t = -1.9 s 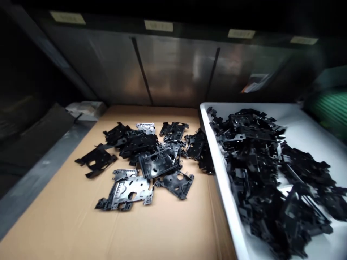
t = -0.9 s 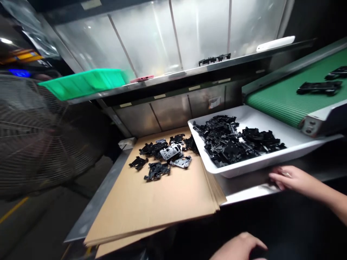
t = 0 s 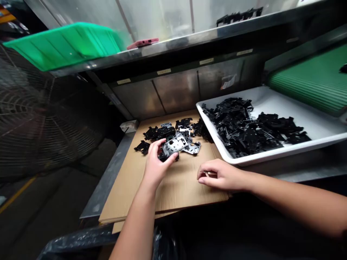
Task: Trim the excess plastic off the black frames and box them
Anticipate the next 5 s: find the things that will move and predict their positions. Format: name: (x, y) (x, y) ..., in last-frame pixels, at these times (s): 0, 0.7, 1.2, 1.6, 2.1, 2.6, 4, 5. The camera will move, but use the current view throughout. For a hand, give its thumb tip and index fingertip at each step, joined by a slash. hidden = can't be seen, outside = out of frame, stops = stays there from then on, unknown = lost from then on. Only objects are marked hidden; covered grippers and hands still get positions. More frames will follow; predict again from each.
black plastic frame: (173, 146) (164, 177) (175, 177) (184, 176) (198, 174) (199, 176) (202, 175) (193, 185)
small trimming knife: (209, 174) (202, 133) (197, 142) (210, 159) (209, 171) (209, 176) (225, 167) (228, 169)
left hand: (176, 153)/(166, 140) (163, 182)/(150, 169) unknown
right hand: (198, 183)/(199, 183) (197, 133)/(196, 141) (197, 140)/(195, 151) (209, 159)/(208, 159) (212, 173)/(209, 172) (212, 178)/(211, 178) (214, 188)/(210, 170) (220, 193)/(208, 174)

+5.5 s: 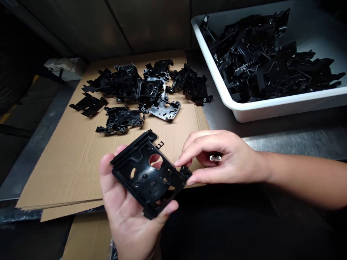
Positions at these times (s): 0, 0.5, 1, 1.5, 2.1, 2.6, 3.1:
black plastic frame: (150, 174) (168, 173) (171, 174) (148, 190) (150, 194) (146, 189) (146, 189)
small trimming knife: (215, 158) (221, 153) (228, 156) (224, 173) (221, 173) (221, 161) (222, 161)
left hand: (177, 196)/(108, 158) (142, 201)/(171, 154) (161, 197)/(166, 149) (182, 218)/(76, 189) (185, 233)/(87, 180) (179, 216)/(92, 172) (175, 214)/(96, 166)
right hand: (187, 189)/(177, 170) (192, 193)/(193, 166) (196, 202)/(198, 172) (196, 202)/(184, 184) (197, 211)/(183, 189) (194, 211)/(187, 181) (197, 219)/(190, 183)

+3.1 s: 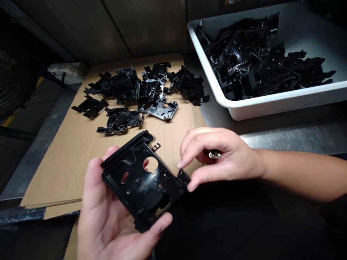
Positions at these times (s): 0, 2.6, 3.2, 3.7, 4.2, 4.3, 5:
black plastic frame: (123, 120) (123, 120) (132, 121) (130, 142) (168, 170) (165, 160) (157, 154)
small trimming knife: (214, 155) (202, 162) (203, 161) (207, 148) (195, 148) (197, 144) (202, 138)
left hand: (172, 207)/(97, 161) (92, 207)/(89, 208) (138, 121)/(134, 114) (108, 135)/(123, 129) (137, 159)/(149, 151) (112, 172)/(142, 146) (172, 166)/(122, 137)
right hand: (191, 207)/(184, 176) (184, 169)/(184, 172) (182, 172)/(185, 173) (183, 156)/(178, 147) (181, 169)/(164, 137) (180, 168)/(167, 132) (187, 155)/(177, 131)

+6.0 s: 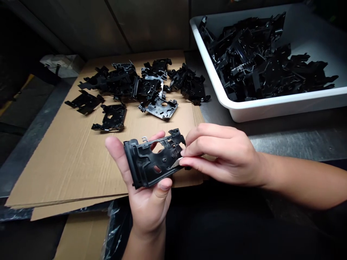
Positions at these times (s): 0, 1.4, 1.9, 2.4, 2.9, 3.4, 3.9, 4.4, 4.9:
black plastic frame: (156, 159) (164, 158) (165, 159) (157, 158) (153, 155) (155, 158) (156, 156) (138, 182) (140, 186)
small trimming knife: (178, 162) (181, 158) (180, 164) (180, 164) (180, 163) (179, 164) (179, 162) (206, 170) (207, 168)
left hand: (171, 177)/(111, 140) (166, 182)/(129, 138) (168, 189)/(130, 141) (170, 192)/(127, 150) (174, 189)/(123, 153) (171, 191)/(131, 150) (165, 185)/(133, 144) (127, 172)/(138, 133) (120, 175)/(153, 140)
right hand: (184, 165)/(189, 163) (186, 162)/(191, 162) (188, 168)/(189, 164) (185, 169)/(190, 165) (184, 167)/(190, 162) (183, 165)/(187, 160) (183, 165)/(186, 160) (183, 188)/(174, 160) (184, 194)/(180, 169)

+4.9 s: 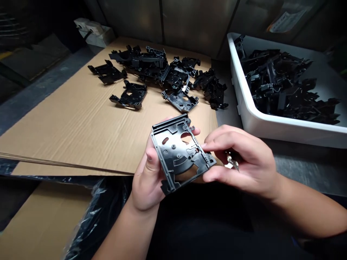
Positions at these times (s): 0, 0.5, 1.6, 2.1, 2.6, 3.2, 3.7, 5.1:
black plastic frame: (179, 154) (185, 152) (180, 154) (182, 146) (182, 143) (184, 140) (186, 140) (180, 138)
small trimming knife: (232, 161) (238, 159) (239, 163) (239, 163) (228, 172) (232, 155) (233, 150) (249, 141)
left hand: (144, 145)/(175, 125) (149, 140)/(185, 127) (142, 145)/(175, 121) (154, 139)/(169, 119) (173, 139)/(169, 118) (176, 149)/(159, 117) (184, 148)/(165, 116) (199, 166)/(149, 113)
right hand: (199, 183)/(204, 156) (203, 190)/(208, 156) (201, 191)/(207, 160) (198, 182)/(206, 156) (195, 181)/(202, 163) (197, 175)/(205, 154) (199, 174)/(205, 156) (219, 172)/(207, 124)

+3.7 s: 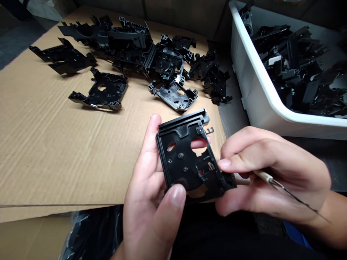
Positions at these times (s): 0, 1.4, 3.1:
black plastic frame: (191, 159) (183, 166) (209, 173)
small trimming knife: (267, 178) (306, 170) (298, 172)
left hand: (189, 177)/(155, 121) (216, 205)/(122, 128) unknown

